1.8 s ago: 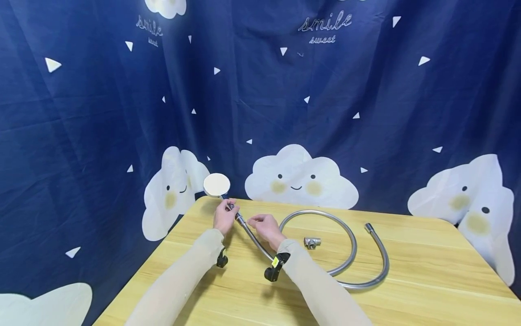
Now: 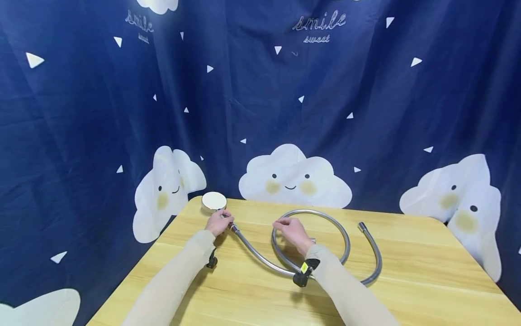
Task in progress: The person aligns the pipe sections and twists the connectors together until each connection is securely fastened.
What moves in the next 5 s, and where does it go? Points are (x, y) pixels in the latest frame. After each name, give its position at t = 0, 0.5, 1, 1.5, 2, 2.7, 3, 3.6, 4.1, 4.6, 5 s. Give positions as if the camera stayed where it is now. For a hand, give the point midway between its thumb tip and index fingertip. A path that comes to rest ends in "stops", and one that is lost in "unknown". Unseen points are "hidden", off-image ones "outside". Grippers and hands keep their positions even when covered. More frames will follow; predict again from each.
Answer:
flexible metal shower hose: (288, 274) (306, 274) stops
left hand: (230, 218) (230, 220) (230, 221) (230, 222) (231, 222) (232, 223) (237, 219) (250, 217) (262, 216) (274, 217) (283, 221)
right hand: (272, 225) (277, 223) (289, 217) (299, 213) (315, 214) (336, 218) (346, 219) (357, 220) (364, 223) (368, 227) (371, 232)

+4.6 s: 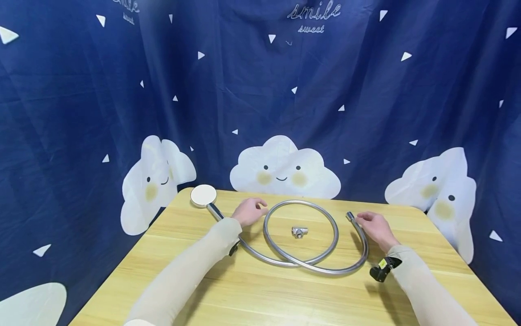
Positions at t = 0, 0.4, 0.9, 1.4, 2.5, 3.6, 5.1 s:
left hand: (266, 209) (275, 212) (281, 215) (285, 217) (292, 220) (295, 226) (298, 228)
right hand: (357, 217) (359, 222) (357, 224) (357, 229) (357, 228) (357, 228) (360, 222)

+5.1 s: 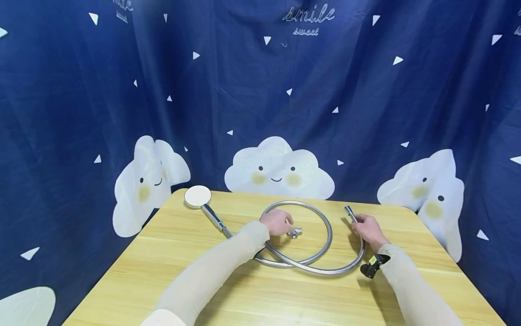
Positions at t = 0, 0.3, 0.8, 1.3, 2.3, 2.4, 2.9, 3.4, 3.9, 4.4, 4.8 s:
small chrome valve fitting: (295, 233) (295, 233) (295, 232) (295, 232) (294, 231) (294, 231) (294, 228) (293, 224) (291, 219) (291, 215) (291, 212)
left hand: (293, 228) (293, 229) (294, 232) (294, 233) (294, 236) (294, 236) (294, 231) (291, 227) (290, 222) (290, 218) (290, 214)
right hand: (353, 222) (353, 222) (352, 218) (355, 218) (350, 217) (350, 217) (347, 215) (343, 212) (339, 211) (332, 212) (327, 211)

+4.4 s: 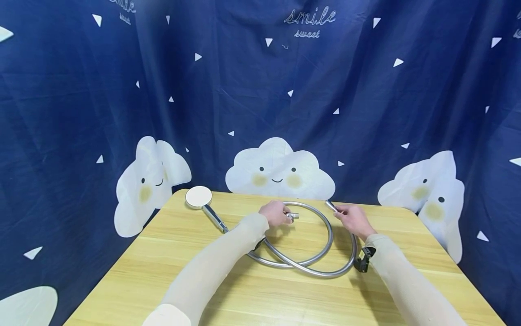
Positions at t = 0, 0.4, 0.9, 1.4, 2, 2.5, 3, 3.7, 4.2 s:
right hand: (333, 212) (328, 212) (324, 213) (319, 215) (315, 216) (312, 217) (309, 217) (310, 218) (305, 216)

